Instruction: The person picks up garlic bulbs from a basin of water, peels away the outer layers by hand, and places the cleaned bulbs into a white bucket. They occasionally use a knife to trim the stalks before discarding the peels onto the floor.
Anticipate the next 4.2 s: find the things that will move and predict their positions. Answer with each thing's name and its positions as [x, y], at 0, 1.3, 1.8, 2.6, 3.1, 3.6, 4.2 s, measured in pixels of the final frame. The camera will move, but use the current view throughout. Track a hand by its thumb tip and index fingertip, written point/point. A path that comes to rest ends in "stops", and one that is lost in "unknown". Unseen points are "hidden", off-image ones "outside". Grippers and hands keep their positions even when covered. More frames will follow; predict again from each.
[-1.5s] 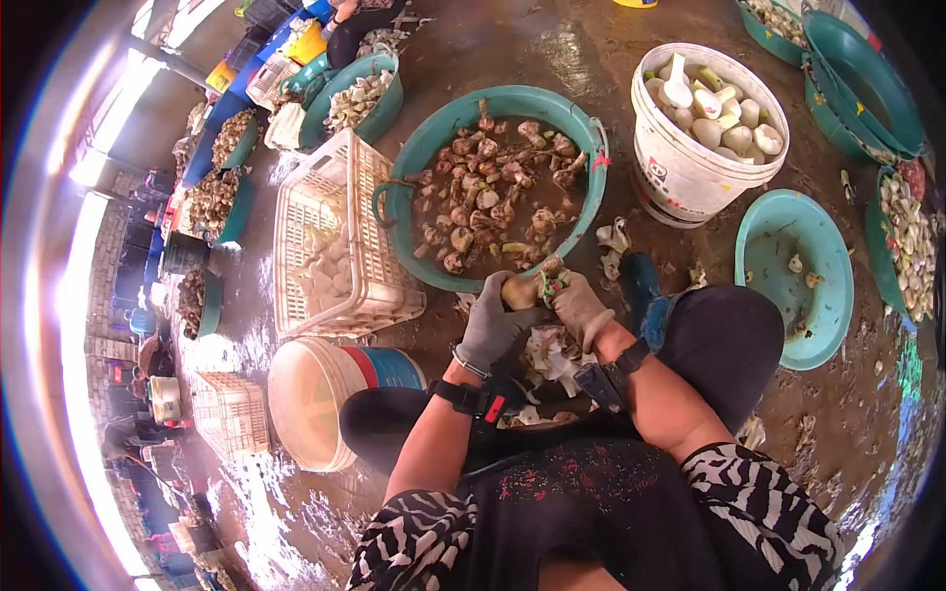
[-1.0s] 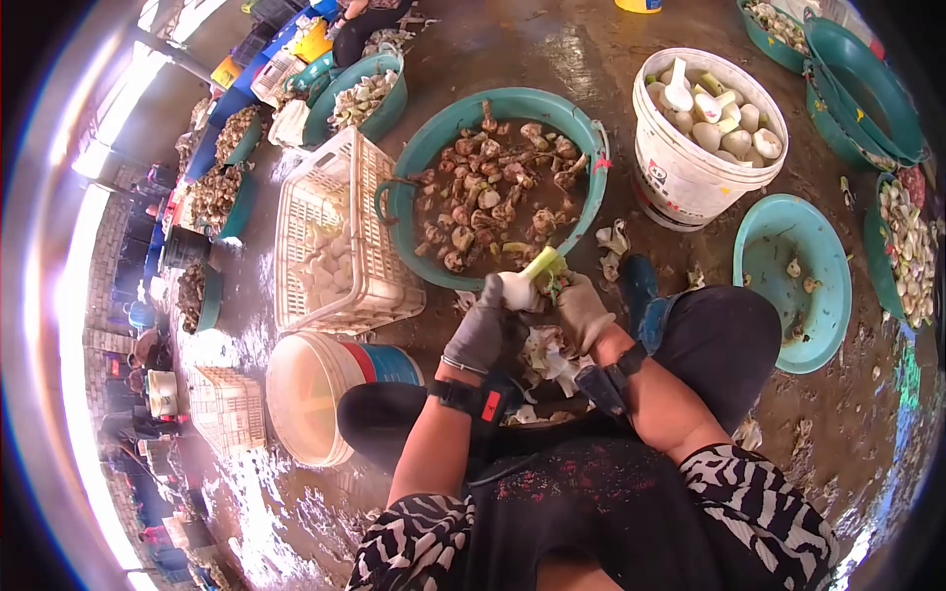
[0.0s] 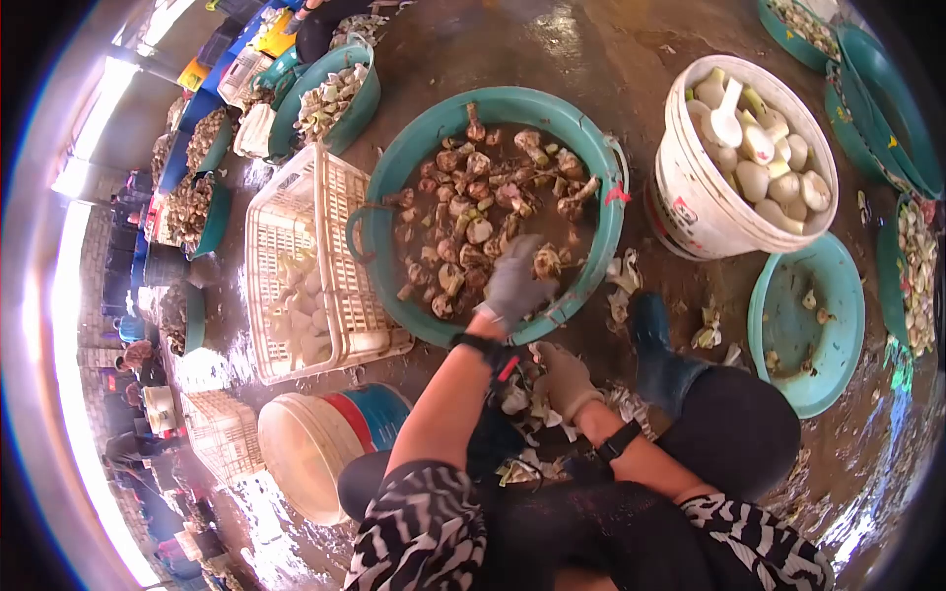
garlic bulb with stalk: [548, 262] [520, 374] [503, 392] hidden hidden hidden hidden
garlic bulb with stalk: hidden hidden hidden hidden [505, 343] [524, 383] [522, 380]
left hand: [539, 278]/[524, 240] [509, 380]/[518, 370] [484, 377]/[497, 366] [485, 299]/[474, 295] [511, 356]/[498, 344] [536, 403]/[514, 363] [497, 373]/[521, 380]
right hand: [531, 376]/[537, 348] [547, 383]/[528, 375] [543, 389]/[535, 382] [531, 380]/[523, 351] [523, 373]/[520, 345] [535, 380]/[520, 369] [542, 376]/[530, 370]

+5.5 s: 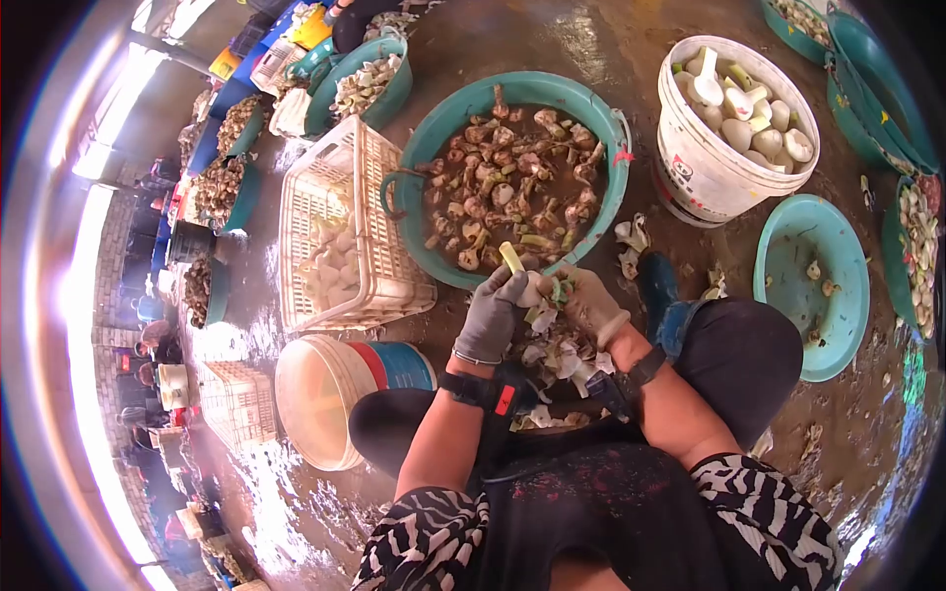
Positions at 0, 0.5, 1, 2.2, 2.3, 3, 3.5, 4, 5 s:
garlic bulb with stalk: hidden hidden hidden hidden hidden [531, 267] [538, 299] [535, 299] [320, 239]
left hand: [519, 271]/[531, 263] [521, 276]/[529, 267] [503, 269]/[524, 260] [486, 216]/[486, 206] [531, 241]/[530, 226] [535, 273]/[530, 259] [544, 316]/[530, 285] [516, 294]/[533, 298] [404, 230]/[405, 218]
right hand: [540, 282]/[538, 290] [540, 295]/[536, 295] [546, 315]/[543, 314] [556, 289]/[550, 277] [559, 287]/[552, 274] [542, 286]/[540, 266] [551, 302]/[538, 296] [558, 300]/[539, 284] [565, 300]/[561, 290]

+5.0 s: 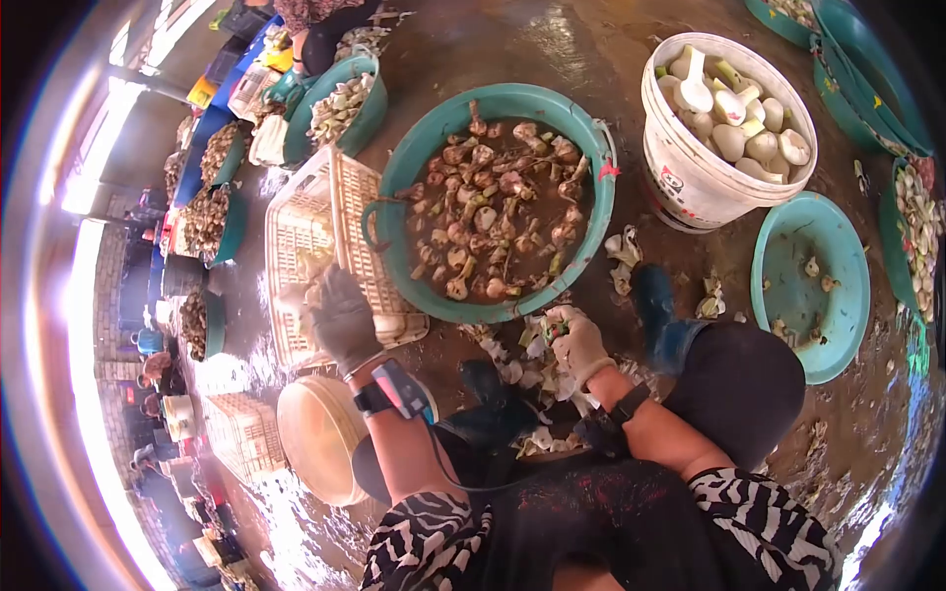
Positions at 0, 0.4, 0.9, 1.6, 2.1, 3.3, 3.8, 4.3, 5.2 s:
garlic bulb with stalk: hidden hidden [526, 312] [515, 343] [513, 335] hidden hidden hidden hidden
garlic bulb with stalk: hidden hidden hidden hidden hidden hidden [523, 309] [517, 327] [510, 333]
left hand: [384, 277]/[384, 262] [556, 268]/[551, 268] [531, 313]/[520, 297] [495, 333]/[514, 332] [508, 332]/[504, 315] [473, 234]/[458, 220] [529, 327]/[517, 290] [521, 342]/[512, 317] [506, 319]/[516, 316]
right hand: [555, 332]/[551, 322] [558, 308]/[553, 300] [544, 318]/[539, 291] [540, 343]/[529, 340] [535, 349]/[519, 343] [537, 332]/[533, 316] [537, 308]/[528, 300] [537, 324]/[527, 324] [538, 326]/[531, 331]

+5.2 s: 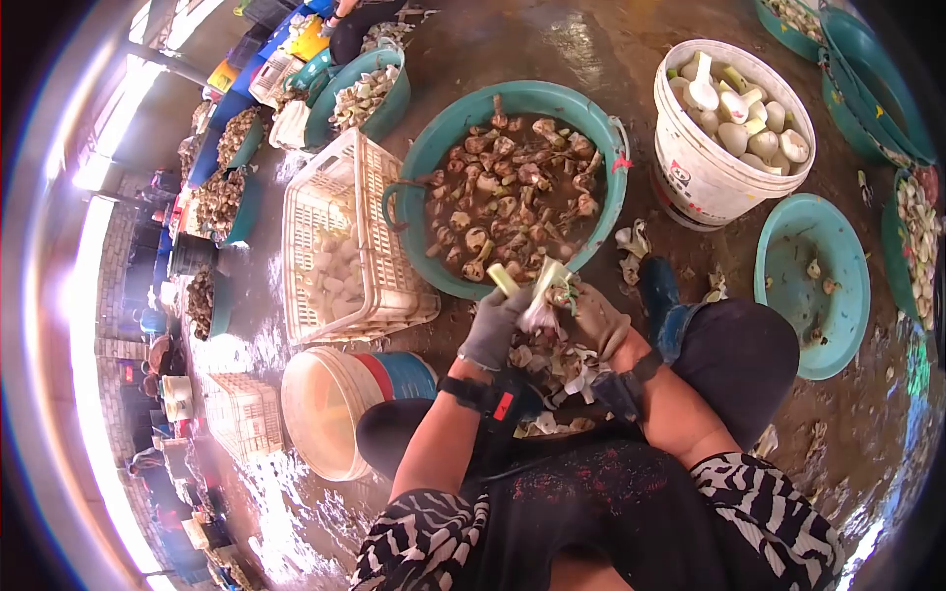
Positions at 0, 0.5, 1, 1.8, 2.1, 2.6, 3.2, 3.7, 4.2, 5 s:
large garlic bulb with long stalk: hidden hidden [489, 232] [563, 247] [558, 261] [538, 302] [530, 293] [515, 280] [497, 253] [782, 154]
left hand: [523, 287]/[532, 287] [426, 231]/[429, 229] [474, 235]/[471, 230] [570, 238]/[562, 239] [562, 268]/[551, 253] [550, 325]/[528, 283] [517, 289]/[504, 278] [484, 266]/[504, 260] [469, 243]/[493, 238] [577, 216]/[571, 214]
right hand: [554, 295]/[546, 299] [548, 323]/[543, 302] [532, 287]/[525, 286] [573, 266]/[580, 250] [561, 271]/[560, 266] [553, 295]/[546, 306] [557, 303]/[547, 294] [569, 327]/[572, 321] [558, 300]/[555, 279] [573, 294]/[570, 280]

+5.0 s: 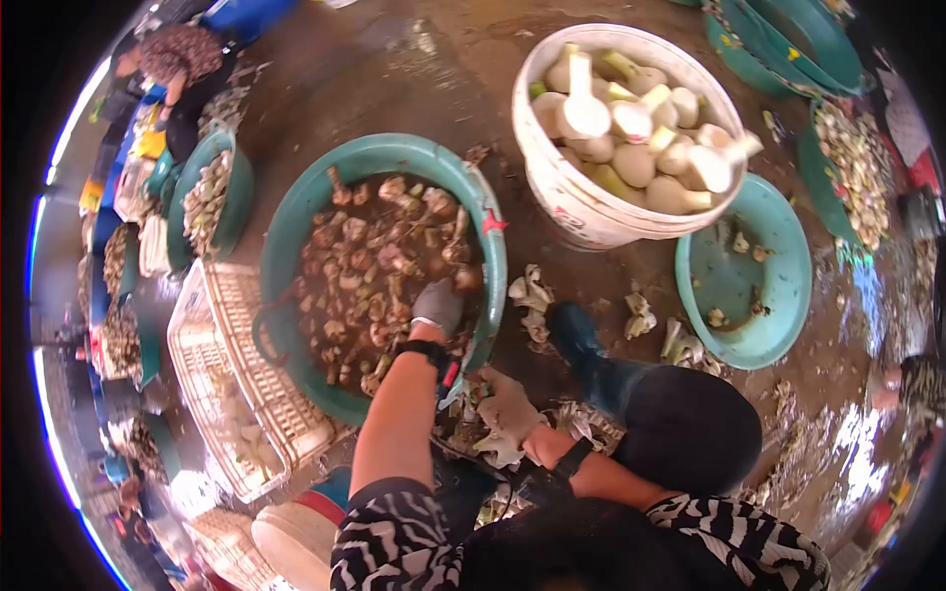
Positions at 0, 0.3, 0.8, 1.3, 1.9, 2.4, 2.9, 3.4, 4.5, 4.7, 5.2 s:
garlic bulb with stalk: [464, 278] [447, 330] [450, 449] hidden hidden [462, 453] [452, 453] [392, 455] hidden hidden hidden
garlic bulb with stalk: hidden hidden hidden hidden hidden hidden hidden hidden [385, 341] [429, 401] [443, 463]
left hand: [458, 292]/[451, 289] [439, 344]/[430, 339] [472, 461]/[451, 426] [470, 444]/[446, 404] [645, 434]/[634, 400] [425, 439]/[450, 435] [444, 446]/[423, 430] [350, 454]/[379, 432] [393, 345]/[383, 337] [439, 413]/[415, 389] [455, 478]/[431, 449]
right hand: [481, 405]/[473, 385] [474, 396]/[472, 364] [454, 424]/[455, 423] [448, 371]/[464, 380] [518, 400]/[528, 408] [481, 450]/[469, 439] [476, 464]/[453, 454] [505, 462]/[500, 447] [460, 403]/[453, 394] [452, 402]/[440, 397] [460, 454]/[448, 460]

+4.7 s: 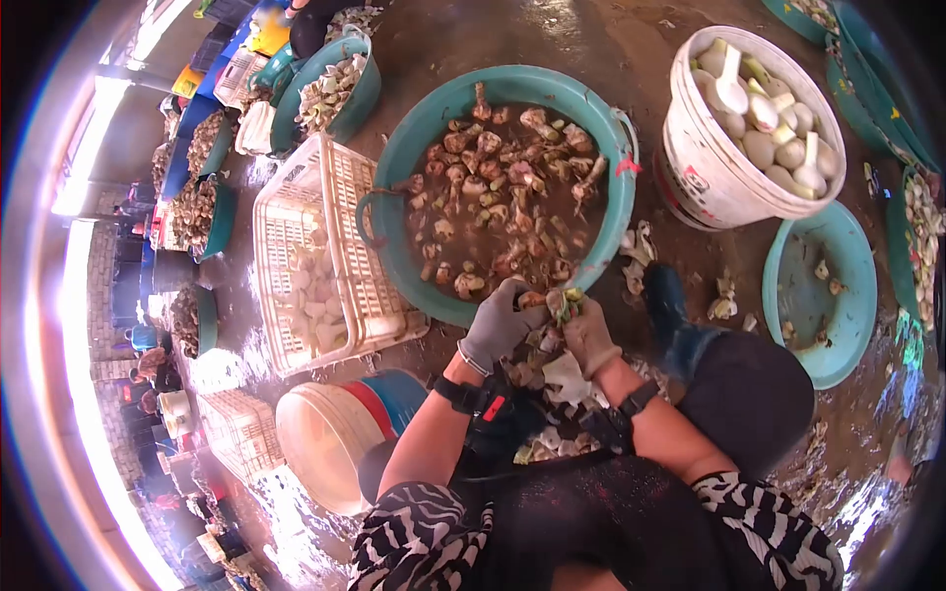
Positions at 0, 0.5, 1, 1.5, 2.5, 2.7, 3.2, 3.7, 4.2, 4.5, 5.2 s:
garlic bulb with stalk: [537, 300] [541, 355] [543, 351] [285, 317] hidden hidden hidden hidden hidden hidden hidden
garlic bulb with stalk: hidden hidden hidden hidden [534, 337] [535, 348] [550, 355] [544, 338] [251, 311] hidden hidden
left hand: [543, 314]/[524, 287] [553, 369]/[535, 337] [528, 345]/[519, 329] [281, 341]/[300, 302] [540, 363]/[528, 321] [543, 365]/[534, 338] [526, 346]/[554, 350] [546, 335]/[529, 319] [312, 310]/[320, 281] [463, 284]/[460, 273] [548, 365]/[532, 317]
right hand: [558, 306]/[549, 299] [560, 352]/[546, 355] [554, 360]/[544, 353] [558, 382]/[556, 358] [548, 337]/[538, 331] [555, 356]/[544, 348] [566, 352]/[554, 349] [558, 354]/[550, 350] [561, 385]/[554, 356] [544, 362]/[533, 338] [554, 327]/[543, 329]

